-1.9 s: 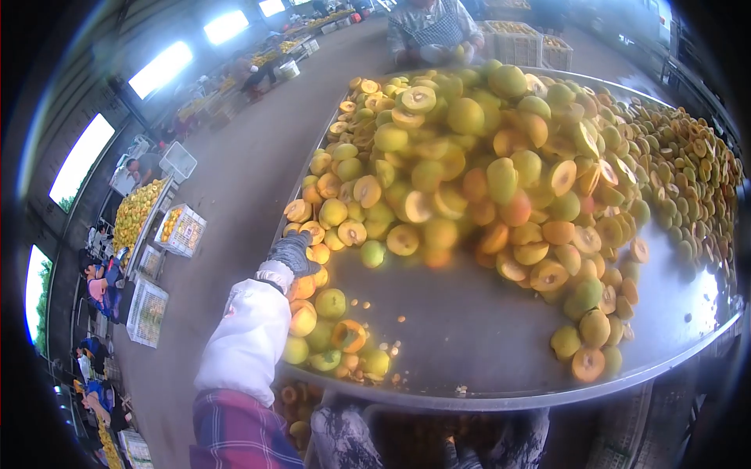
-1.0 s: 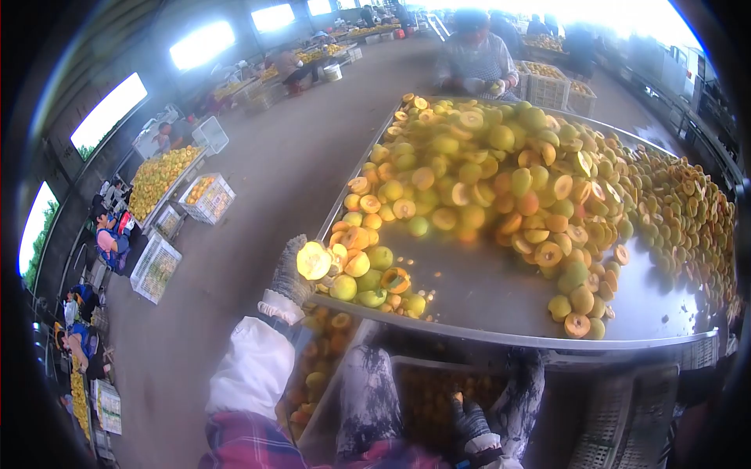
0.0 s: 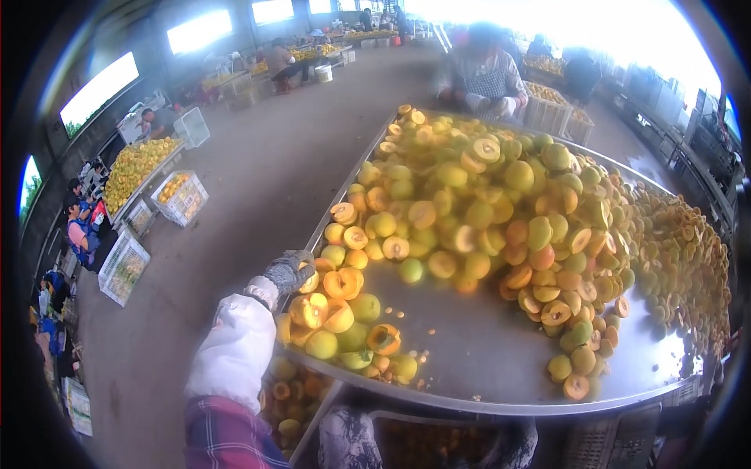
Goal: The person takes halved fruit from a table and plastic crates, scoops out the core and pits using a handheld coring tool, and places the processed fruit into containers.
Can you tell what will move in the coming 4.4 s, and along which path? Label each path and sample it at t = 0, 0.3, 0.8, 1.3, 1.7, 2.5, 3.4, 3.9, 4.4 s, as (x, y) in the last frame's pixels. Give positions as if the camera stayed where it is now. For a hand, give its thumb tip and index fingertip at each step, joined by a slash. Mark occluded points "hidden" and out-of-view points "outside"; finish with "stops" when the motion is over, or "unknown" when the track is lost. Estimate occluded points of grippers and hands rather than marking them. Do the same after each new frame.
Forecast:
small metal coring tool: hidden hidden hidden hidden (444, 455) outside outside (434, 460) outside
orange-yellow peach half: (356, 237) (356, 237) (356, 237) (351, 236) (374, 302) (468, 465) outside outside (470, 464)
left hand: (314, 265)/(311, 261) (343, 228)/(327, 216) (365, 249)/(359, 215) (360, 249)/(349, 216) (385, 287)/(391, 286) (473, 467)/(462, 449) outside outside (487, 439)/(486, 447)

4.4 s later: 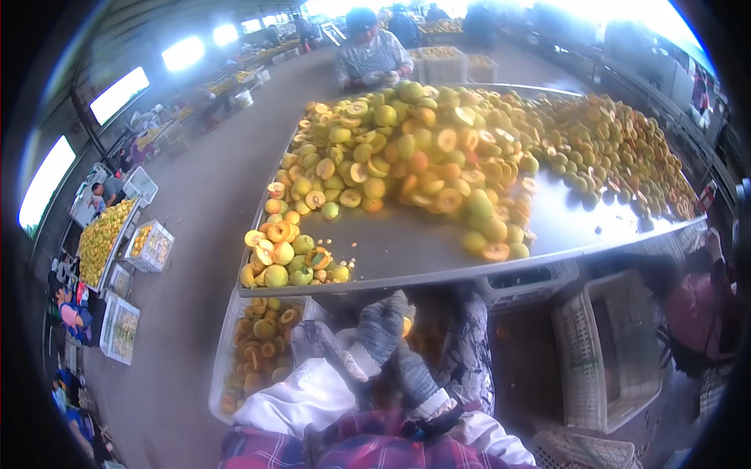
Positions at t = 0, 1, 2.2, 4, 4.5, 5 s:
small metal coring tool: (401, 340) (389, 351) (406, 368) (387, 336) (397, 341) (400, 340)
orange-yellow peach half: (404, 325) (393, 338) hidden hidden hidden hidden
green-skinned peach half: (330, 210) (330, 210) (330, 210) (386, 322) (397, 329) (404, 328)
left hand: (400, 291)/(408, 303) (380, 293)/(405, 321) (328, 206)/(316, 189) (373, 307)/(372, 302) (396, 304)/(403, 313) (404, 307)/(393, 305)
right hand: (395, 337)/(379, 339) (389, 349)/(370, 357) (401, 365)/(400, 362) (377, 359)/(382, 335) (395, 351)/(393, 344) (391, 353)/(390, 357)

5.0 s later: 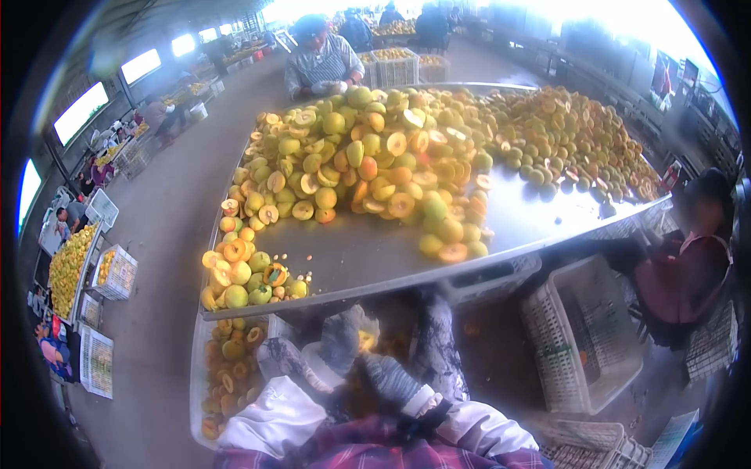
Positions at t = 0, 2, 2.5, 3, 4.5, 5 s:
small metal coring tool: (364, 352) (371, 338) (370, 313) (374, 340) (372, 360) (366, 363)
yellow peach half: hidden (306, 256) (346, 320) (352, 331) (368, 350) (365, 347)
left hand: (363, 319)/(352, 318) (298, 241)/(316, 250) (331, 297)/(344, 299) (345, 319)/(354, 318) (361, 314)/(378, 337) (351, 311)/(370, 337)
right hand: (356, 366)/(356, 369) (371, 341)/(364, 340) (362, 318)/(358, 312) (361, 343)/(358, 331) (368, 376)/(358, 374) (361, 381)/(355, 371)

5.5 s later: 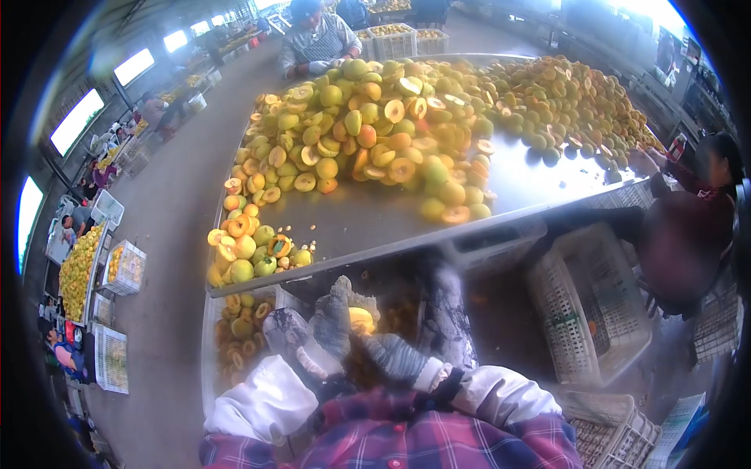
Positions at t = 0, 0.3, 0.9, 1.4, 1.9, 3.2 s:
small metal coring tool: (363, 335) (362, 338) (361, 331) (368, 335) (368, 332) (374, 371)
left hand: (342, 277)/(367, 303) (332, 285)/(359, 301) (337, 271)/(367, 295) (366, 290)/(384, 300) (371, 288)/(378, 302) (220, 332)/(213, 330)
right hand: (365, 358)/(354, 339) (352, 362)/(355, 338) (356, 363)/(358, 335) (366, 353)/(364, 336) (370, 359)/(359, 342) (368, 375)/(373, 377)

